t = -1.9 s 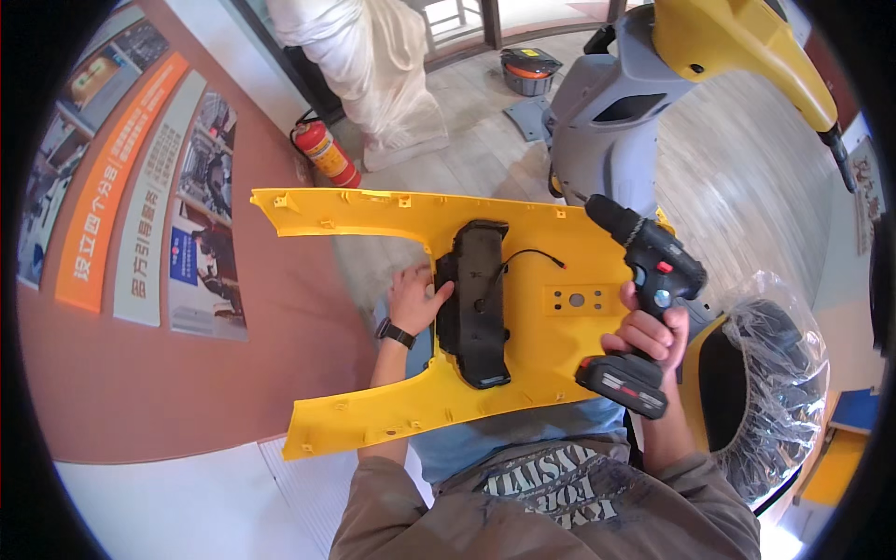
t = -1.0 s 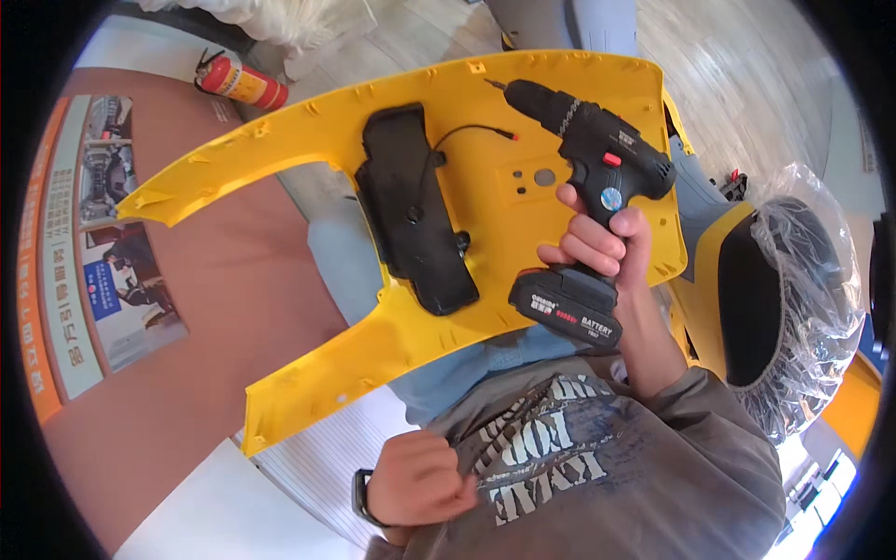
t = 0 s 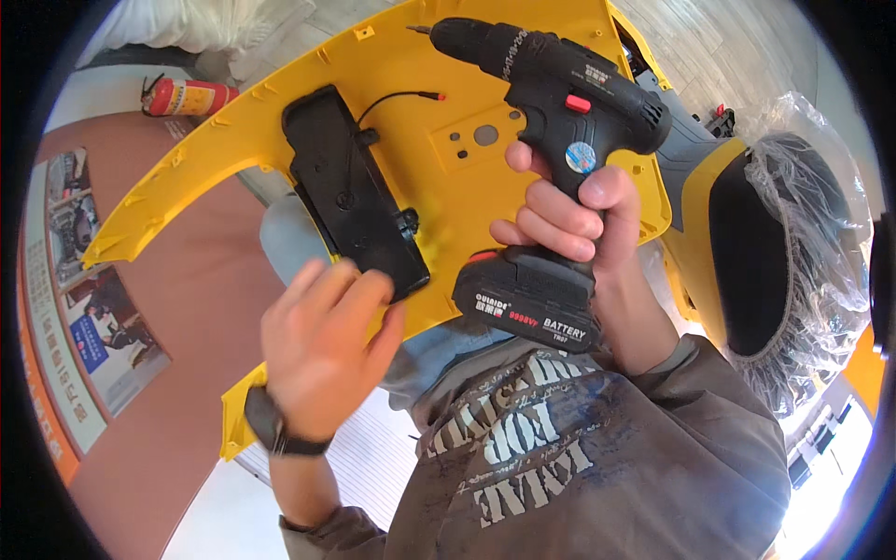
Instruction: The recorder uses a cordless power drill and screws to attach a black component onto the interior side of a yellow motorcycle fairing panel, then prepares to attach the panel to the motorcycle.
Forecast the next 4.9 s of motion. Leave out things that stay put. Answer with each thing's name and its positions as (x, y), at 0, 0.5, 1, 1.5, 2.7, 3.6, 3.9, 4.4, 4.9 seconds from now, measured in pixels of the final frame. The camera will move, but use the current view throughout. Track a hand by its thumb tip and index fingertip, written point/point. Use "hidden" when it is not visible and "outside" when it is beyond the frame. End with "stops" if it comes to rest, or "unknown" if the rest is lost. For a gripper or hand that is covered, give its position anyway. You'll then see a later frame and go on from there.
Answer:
black cordless drill: (577, 109) (566, 132) (561, 136) (563, 143) (591, 133) (606, 145) (608, 147) (616, 148) (605, 153)
small dark screw: hidden hidden hidden hidden hidden hidden hidden (472, 221) (283, 278)
left hand: (387, 310)/(376, 317) (419, 227)/(419, 226) (424, 231)/(420, 233) (428, 225)/(425, 231) (440, 221)/(441, 230) (446, 220)/(447, 232) (443, 218)/(446, 229) (461, 229)/(463, 244) (270, 274)/(268, 253)
right hand: (595, 189)/(521, 159) (574, 221)/(509, 194) (573, 217)/(514, 193) (582, 221)/(523, 197) (607, 194)/(565, 174) (625, 204)/(587, 185) (625, 212)/(589, 192) (629, 218)/(586, 193) (621, 225)/(575, 199)

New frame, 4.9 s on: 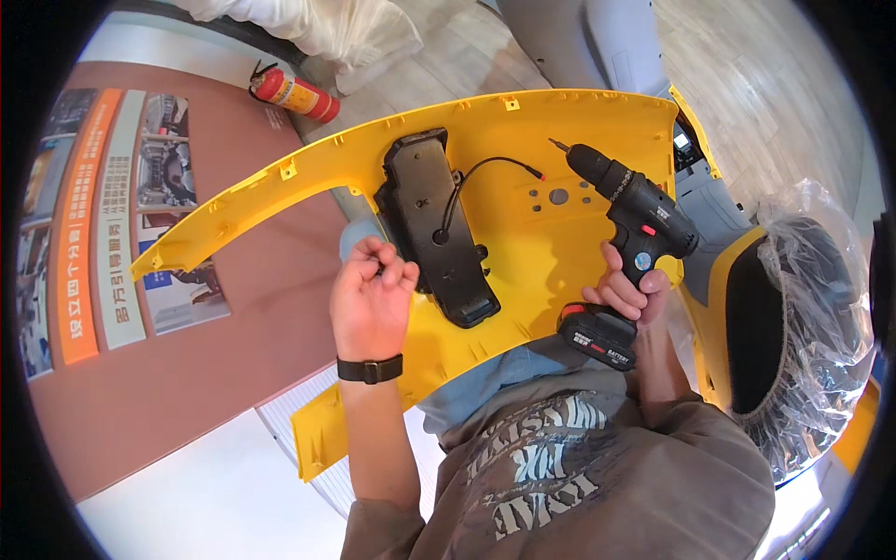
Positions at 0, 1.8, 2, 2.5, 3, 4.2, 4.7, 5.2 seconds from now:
black cordless drill: (647, 227) (623, 231) (625, 231) (633, 247) (587, 273) (587, 275) (588, 282) (602, 266)
black plastic component with cable: (437, 231) (445, 212) (437, 209) stops
small dark screw: (379, 269) hidden hidden (431, 220) (428, 238) (439, 257) (442, 257) (465, 241)
left hand: (369, 263)/(373, 246) (421, 271)/(406, 265) (409, 245)/(403, 246) (415, 207)/(427, 201) (413, 242)/(423, 230) (423, 262)/(431, 246) (435, 262)/(438, 245) (481, 272)/(483, 266)
right hand: (651, 286)/(618, 261) (630, 293)/(597, 270) (630, 297)/(597, 272) (643, 308)/(594, 297) (592, 340)/(541, 296) (601, 341)/(537, 301) (589, 343)/(538, 307) (616, 334)/(551, 302)

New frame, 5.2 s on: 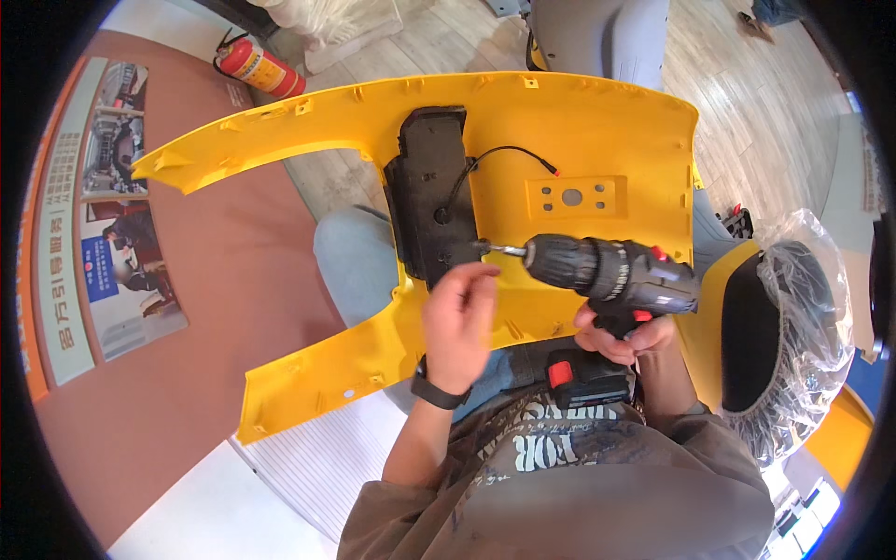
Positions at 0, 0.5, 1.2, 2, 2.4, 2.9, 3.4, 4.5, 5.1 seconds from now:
black cordless drill: (630, 280) (740, 246) (662, 293) (583, 296) (566, 293) (558, 293) (554, 292) stops
small dark screw: (480, 245) (548, 129) (494, 230) (494, 250) hidden hidden hidden hidden hidden
left hand: (493, 279)/(491, 272) (559, 332)/(519, 324) (564, 339)/(524, 302) (561, 338)/(518, 321) (554, 341)/(522, 323) (557, 341)/(528, 317) (557, 341)/(529, 317) (560, 342)/(532, 320) (558, 343)/(522, 322)
right hand: (643, 348)/(574, 314) (731, 343)/(672, 277) (667, 321)/(644, 268) (609, 295)/(592, 275) (596, 294)/(576, 269) (582, 290)/(579, 274) (584, 289)/(574, 269) (579, 283)/(575, 270) (574, 280)/(570, 266)

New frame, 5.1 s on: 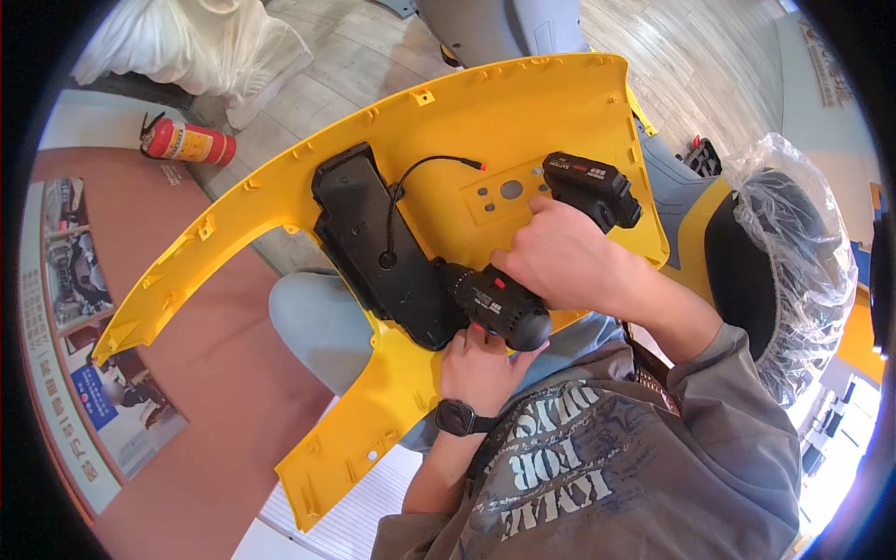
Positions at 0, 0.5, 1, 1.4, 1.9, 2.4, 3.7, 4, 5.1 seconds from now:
black cordless drill: (514, 301) (512, 300) (512, 297) (514, 296) (543, 319) (543, 323) (567, 344) stops
yellow fairing panel: (449, 227) (448, 225) (448, 224) (448, 223) (441, 231) (430, 241) stops
black plastic component with cable: (384, 253) (383, 253) (384, 252) (385, 253) (381, 256) (368, 266) stops
small dark screw: hidden hidden hidden hidden hidden (379, 338) (392, 346) (394, 348) (400, 346)
left hand: (541, 344)/(499, 333) (541, 344)/(500, 330) (540, 343)/(497, 339) (539, 342)/(499, 336) (503, 339)/(495, 319) (370, 339)/(356, 328) (392, 353)/(373, 354) (392, 352)/(379, 352) (392, 352)/(386, 352)
right hand: (538, 280)/(530, 267) (535, 275)/(526, 266) (538, 275)/(530, 266) (533, 264)/(530, 264) (571, 296)/(536, 270) (546, 299)/(514, 270) (554, 316)/(527, 298) stops

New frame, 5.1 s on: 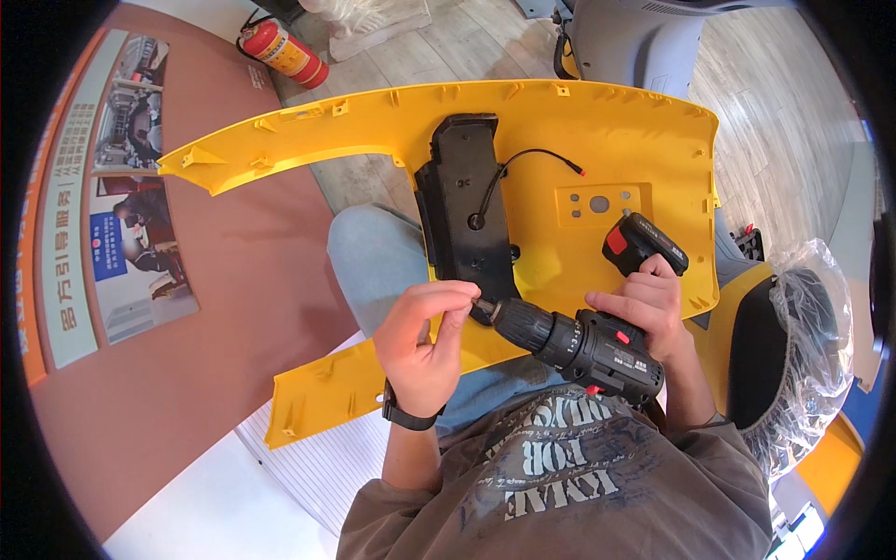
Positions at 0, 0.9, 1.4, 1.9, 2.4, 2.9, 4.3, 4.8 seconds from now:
black cordless drill: (610, 350) (601, 336) (560, 340) (532, 333) (523, 330) (509, 336) (500, 333) (486, 338)
yellow fairing panel: (532, 217) (538, 221) (547, 220) (559, 215) (560, 212) (563, 212) (558, 210) (548, 219)
black plastic component with cable: (468, 217) (474, 220) (486, 217) (493, 216) (497, 214) (499, 214) (496, 214) (480, 218)
small dark screw: (473, 300) (460, 278) hidden hidden hidden hidden hidden hidden
left hand: (460, 304)/(460, 300) (510, 357)/(513, 331) (513, 363)/(515, 345) (536, 352)/(521, 319) (535, 354)/(537, 322) (542, 356)/(543, 326) (531, 340)/(536, 315) (492, 341)/(521, 313)
right hand: (606, 326)/(593, 298) (603, 315)/(586, 286) (581, 328)/(561, 300) (571, 329)/(545, 300) (561, 320)/(534, 294) (539, 318)/(532, 304) (528, 312)/(526, 299) (518, 315)/(502, 295)

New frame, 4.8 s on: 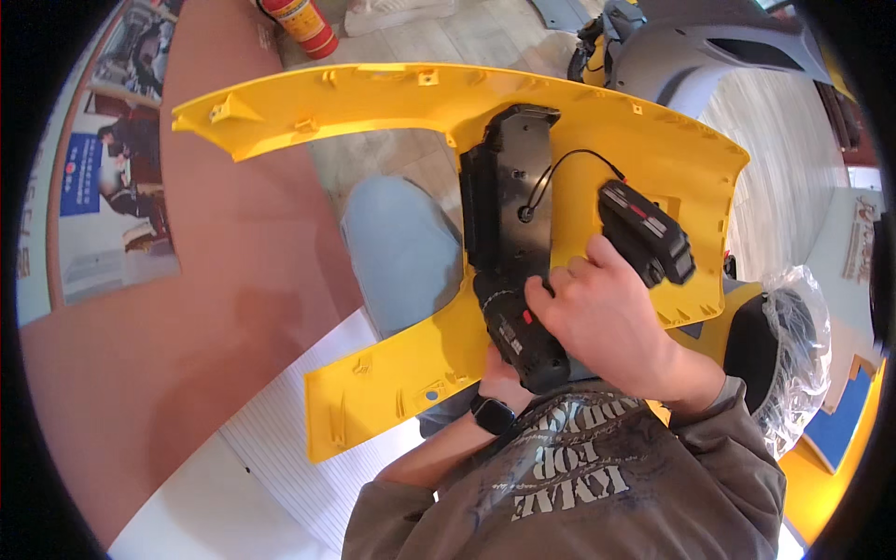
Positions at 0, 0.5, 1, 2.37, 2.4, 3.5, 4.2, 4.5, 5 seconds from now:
black cordless drill: (529, 329) (701, 231) (663, 253) (651, 274) (651, 275) (650, 274) (675, 270) (680, 266) (688, 277)
yellow fairing panel: (574, 218) (567, 220) (562, 220) (528, 240) (528, 240) (529, 240) (540, 225) (556, 221) (564, 220)
black plastic component with cable: (512, 207) (504, 210) (506, 199) (442, 211) (442, 212) (446, 214) (471, 209) (483, 208) (491, 208)
left hand: (518, 333)/(544, 307) (522, 344)/(530, 323) (537, 312)/(531, 294) (506, 263)/(500, 252) (507, 262)/(500, 251) (515, 281)/(516, 282) (530, 282)/(526, 280) (540, 278)/(536, 280) (550, 276)/(545, 278)
right hand: (564, 307)/(549, 285) (696, 269)/(656, 241) (654, 272)/(627, 254) (643, 301)/(618, 280) (643, 300)/(618, 279) (643, 301)/(615, 279) (666, 295)/(643, 273) (669, 291)/(646, 269) (677, 305)/(654, 281)

